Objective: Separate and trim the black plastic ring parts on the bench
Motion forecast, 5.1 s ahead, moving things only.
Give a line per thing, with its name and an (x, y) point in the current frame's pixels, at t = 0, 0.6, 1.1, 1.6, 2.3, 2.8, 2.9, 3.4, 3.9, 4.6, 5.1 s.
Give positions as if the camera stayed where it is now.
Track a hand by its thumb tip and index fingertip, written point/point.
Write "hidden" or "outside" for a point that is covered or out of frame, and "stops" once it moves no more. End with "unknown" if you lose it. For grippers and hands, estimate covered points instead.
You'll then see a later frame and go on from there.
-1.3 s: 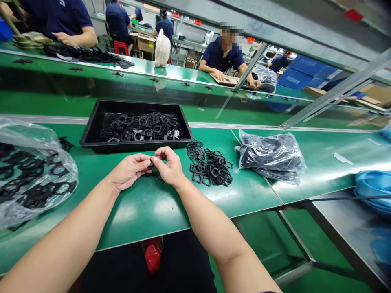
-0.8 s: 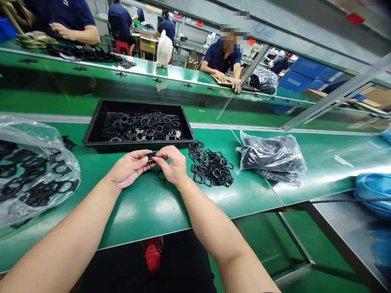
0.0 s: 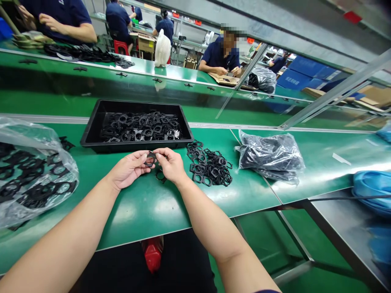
black plastic ring part: (151, 160) (152, 153) (152, 156) (154, 153) (153, 155) (153, 152) (152, 155) (151, 158) (150, 159) (142, 136) hidden
left hand: (148, 157)/(152, 153) (151, 158)/(149, 151) (152, 162)/(152, 155) (153, 159)/(151, 154) (152, 161)/(152, 156) (149, 159)/(151, 156) (149, 160)/(151, 158) (149, 157)/(145, 146) (150, 159)/(145, 149) (131, 144)/(138, 153) (135, 146)/(139, 157)
right hand: (157, 155)/(152, 152) (155, 155)/(155, 154) (155, 157)/(155, 159) (158, 152)/(157, 151) (154, 156)/(156, 157) (158, 150)/(157, 150) (156, 152)/(156, 153) (155, 157)/(157, 155) (155, 159)/(157, 158) (148, 143)/(152, 142) (158, 174)/(159, 169)

